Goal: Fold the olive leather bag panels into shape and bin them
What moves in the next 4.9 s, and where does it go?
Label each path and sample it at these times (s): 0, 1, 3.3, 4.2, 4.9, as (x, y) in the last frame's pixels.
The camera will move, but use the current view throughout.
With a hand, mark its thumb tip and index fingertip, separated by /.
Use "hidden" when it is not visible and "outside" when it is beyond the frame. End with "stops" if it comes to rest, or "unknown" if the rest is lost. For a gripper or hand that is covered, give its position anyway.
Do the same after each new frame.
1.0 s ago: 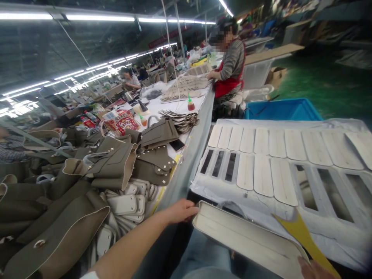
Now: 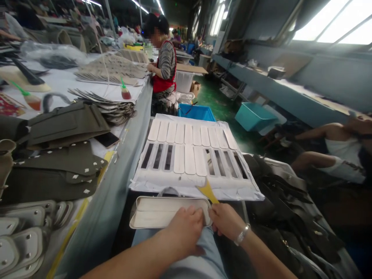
olive leather bag with cream base: (170, 213) (171, 210) (179, 217) (170, 213) (181, 213)
right hand: (208, 210)/(212, 221) (199, 209)/(210, 216) (196, 202)/(195, 203) (153, 196)/(149, 200) (194, 200)/(187, 192)

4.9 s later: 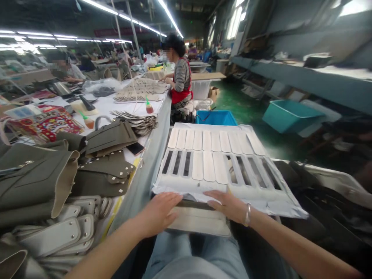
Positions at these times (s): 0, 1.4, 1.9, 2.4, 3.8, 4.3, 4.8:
olive leather bag with cream base: (199, 218) (191, 219) (193, 218) (189, 216) hidden hidden (196, 218)
left hand: (176, 213)/(183, 200) (206, 232)/(207, 233) (179, 229)/(177, 231) (176, 220)/(175, 224) unknown
right hand: (211, 206)/(205, 198) (218, 232)/(222, 259) (207, 227)/(200, 239) (193, 221)/(186, 234) unknown

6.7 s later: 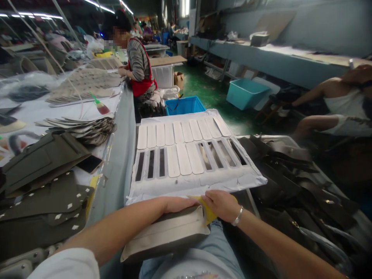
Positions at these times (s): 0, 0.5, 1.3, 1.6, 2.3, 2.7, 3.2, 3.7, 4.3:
olive leather bag with cream base: (167, 234) (165, 233) (171, 235) (171, 234) (171, 233) (171, 229) (178, 231) (180, 231) (175, 228)
yellow plastic scraper: (209, 211) (206, 206) (212, 208) (211, 209) (218, 219) (214, 202) (217, 205) (230, 216) (221, 198)
left hand: (198, 199)/(202, 209) (188, 187)/(201, 212) (199, 200)/(195, 215) (198, 201)/(196, 217) (200, 221)/(202, 206) (196, 200)/(196, 206) (204, 207)/(205, 210) (212, 217)/(206, 200) (198, 207)/(201, 206)
right hand: (203, 196)/(208, 203) (197, 194)/(204, 198) (200, 199)/(206, 204) (200, 199)/(206, 205) (206, 204)/(215, 214) (200, 196)/(206, 197) (203, 200)/(208, 201) (219, 209)/(222, 213) (213, 183)/(212, 197)

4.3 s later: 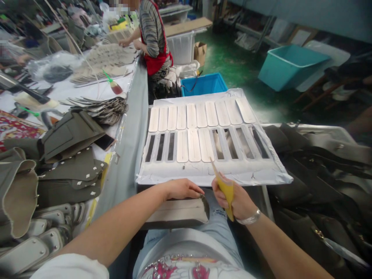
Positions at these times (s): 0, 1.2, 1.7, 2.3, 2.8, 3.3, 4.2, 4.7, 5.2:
olive leather bag with cream base: (173, 212) (169, 211) (171, 212) (172, 211) (173, 214) (172, 215) (166, 214) (165, 213) (162, 209)
yellow plastic scraper: (226, 192) hidden (224, 188) (217, 176) (214, 181) (198, 186) (236, 242) (225, 230) (210, 225)
left hand: (200, 196)/(204, 196) (191, 196)/(200, 196) (195, 198)/(201, 196) (197, 196)/(202, 196) (195, 196)/(201, 199) (199, 198)/(203, 197) (201, 222)/(204, 191) (197, 221)/(204, 191) (187, 226)/(201, 195)

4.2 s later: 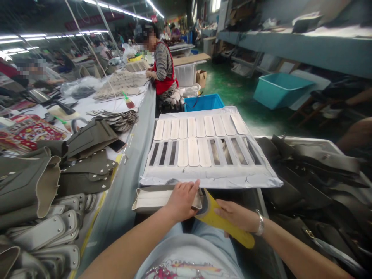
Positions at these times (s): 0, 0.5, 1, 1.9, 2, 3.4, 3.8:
yellow plastic scraper: (224, 221) (216, 213) (204, 211) (210, 195) (207, 193) (166, 181) (152, 184)
left hand: (196, 209)/(199, 181) (193, 208)/(199, 181) (184, 212)/(197, 184) (191, 214)/(189, 185) (189, 213)/(186, 185) (119, 191)/(140, 187) (122, 192)/(141, 188)
right hand: (213, 208)/(214, 213) (204, 208)/(205, 208) (197, 203)/(200, 206) (207, 184)/(205, 185) (204, 181)/(203, 184) (157, 183)/(167, 186) (145, 184)/(152, 181)

